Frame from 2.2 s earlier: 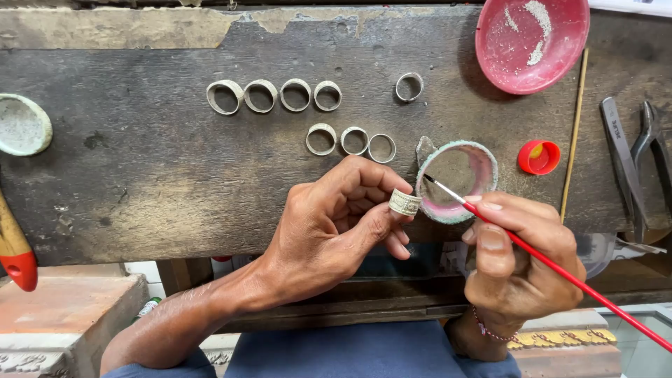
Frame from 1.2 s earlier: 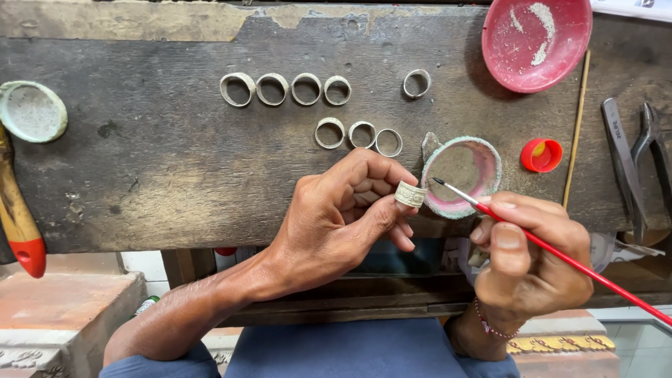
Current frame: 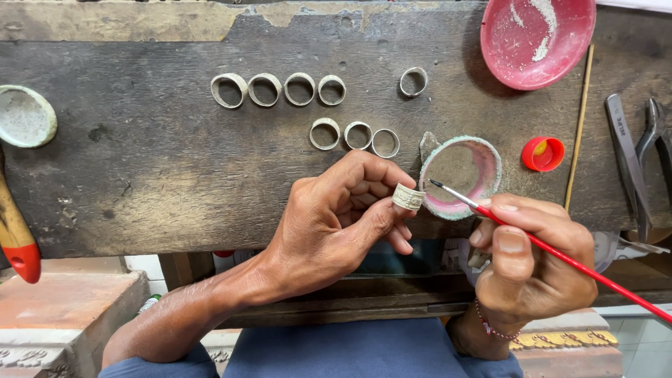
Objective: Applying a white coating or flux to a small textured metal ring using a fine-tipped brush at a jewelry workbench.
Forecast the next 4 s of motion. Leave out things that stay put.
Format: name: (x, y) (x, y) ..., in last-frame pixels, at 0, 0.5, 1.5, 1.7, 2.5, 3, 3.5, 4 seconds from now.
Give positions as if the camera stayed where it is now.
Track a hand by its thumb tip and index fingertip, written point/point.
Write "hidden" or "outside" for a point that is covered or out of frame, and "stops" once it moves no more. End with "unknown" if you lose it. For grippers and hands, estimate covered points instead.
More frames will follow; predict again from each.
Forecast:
fine-tipped red brush: (554, 253) (555, 300) (547, 302) (547, 300) (545, 300) (549, 303) (550, 304) (567, 280)
right hand: (507, 225)/(509, 214) (514, 269)/(518, 262) (501, 263)/(501, 257) (504, 263)/(504, 259) (501, 261)/(500, 256) (510, 259)/(507, 259) (508, 263)/(505, 262) (532, 249)/(533, 238)

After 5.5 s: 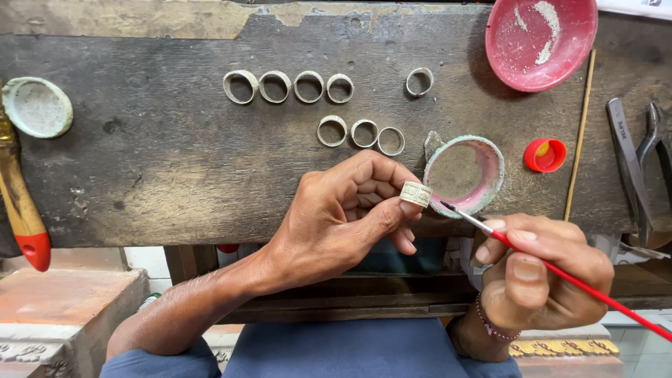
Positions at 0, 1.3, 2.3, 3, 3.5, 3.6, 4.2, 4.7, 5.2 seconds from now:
fine-tipped red brush: (562, 274) (558, 290) (553, 253) (546, 245) (552, 250) (555, 263) (543, 291) (540, 286) (540, 285)
right hand: (525, 251)/(525, 240) (513, 258)/(521, 252) (504, 215)/(505, 205) (500, 209)/(501, 201) (520, 224)/(516, 215) (523, 245)/(527, 232) (506, 260)/(511, 259) (504, 254)/(507, 253) (504, 260)/(508, 257)

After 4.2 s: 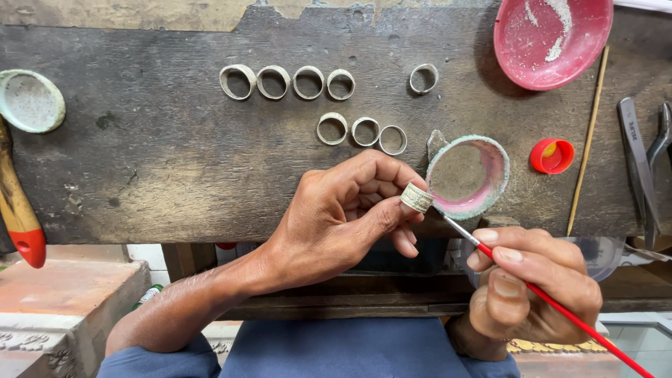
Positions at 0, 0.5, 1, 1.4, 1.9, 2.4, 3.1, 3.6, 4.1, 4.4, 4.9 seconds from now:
fine-tipped red brush: (546, 298) (543, 293) (543, 292) (544, 294) (555, 272) (557, 264) (548, 254) (548, 251) (554, 256) (555, 292) (548, 303)
right hand: (509, 266)/(514, 264) (507, 260)/(510, 258) (507, 266)/(511, 263) (507, 269)/(512, 262) (516, 238)/(519, 234) (520, 234)/(522, 226) (506, 219)/(506, 213) (506, 218)/(506, 210) (518, 230)/(518, 221) (521, 265)/(524, 260) (508, 268)/(513, 264)

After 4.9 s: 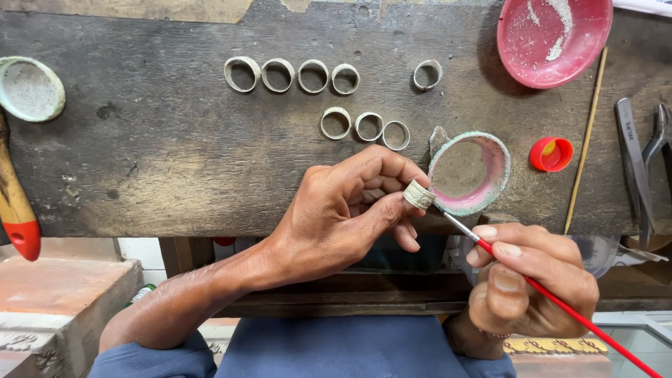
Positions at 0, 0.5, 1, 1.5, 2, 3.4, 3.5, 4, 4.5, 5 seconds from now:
wide textured metal ring: (419, 195) (418, 195) (419, 194) (420, 196) (421, 197) (429, 218) (430, 219) (431, 228) (432, 233) (433, 235)
fine-tipped red brush: (548, 296) (546, 291) (545, 290) (547, 293) (547, 290) (490, 250) (491, 251) (493, 256) (493, 258) (494, 263)
left hand: (415, 199)/(423, 191) (414, 198)/(423, 188) (415, 198)/(424, 188) (415, 200)/(424, 190) (413, 201)/(424, 194) (421, 220)/(439, 206) (423, 222)/(438, 207) (430, 234)/(440, 221) (424, 235)/(436, 219) (422, 236)/(433, 217)
right hand: (509, 261)/(514, 258) (509, 252)/(511, 256) (508, 258)/(512, 257) (511, 265)/(518, 262) (519, 269)/(524, 259) (458, 234)/(473, 231) (458, 236)/(475, 232) (451, 246)/(474, 244) (451, 249)/(474, 247) (449, 258)/(470, 257)

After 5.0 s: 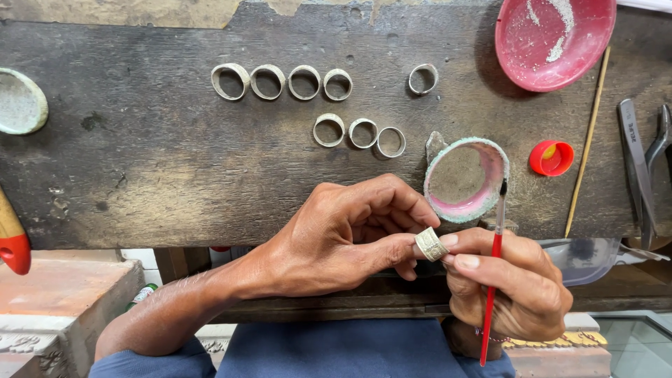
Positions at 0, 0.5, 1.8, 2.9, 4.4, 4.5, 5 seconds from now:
wide textured metal ring: (430, 245) (436, 245) (454, 231) (450, 230) (406, 197) stops
fine-tipped red brush: (494, 273) (496, 275) (500, 269) (505, 289) (574, 248) (573, 247) (579, 248)
left hand: (419, 247)/(430, 227) (426, 250)/(427, 231) (432, 247)/(434, 232) (434, 252)/(443, 241) (408, 224)/(394, 216) stops
right hand: (447, 268)/(469, 267) (450, 274)/(468, 270) (456, 261)/(468, 256) (475, 283)/(472, 271) (520, 215)/(517, 211) (520, 217)/(515, 213) (546, 235)/(533, 225)

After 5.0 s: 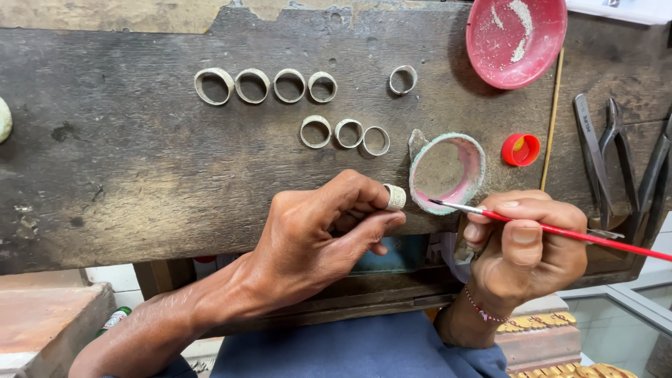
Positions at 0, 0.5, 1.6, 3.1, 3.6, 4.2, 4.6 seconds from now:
wide textured metal ring: (395, 197) (397, 206) (403, 206) (413, 217) (407, 212) (406, 204) (402, 203)
fine-tipped red brush: (552, 230) (541, 278) (530, 280) (538, 241) (536, 241) (532, 238) (533, 260)
left hand: (401, 221)/(382, 217) (403, 228)/(381, 228) (407, 231)/(389, 228) (404, 237)/(412, 222) (399, 230)/(401, 220) (395, 222)/(397, 212) (391, 216)/(392, 215)
right hand: (524, 220)/(510, 213) (508, 260)/(509, 246) (490, 258)/(491, 242) (500, 217)/(497, 211) (494, 213)/(492, 206) (494, 214)/(490, 207) (506, 237)/(502, 227)

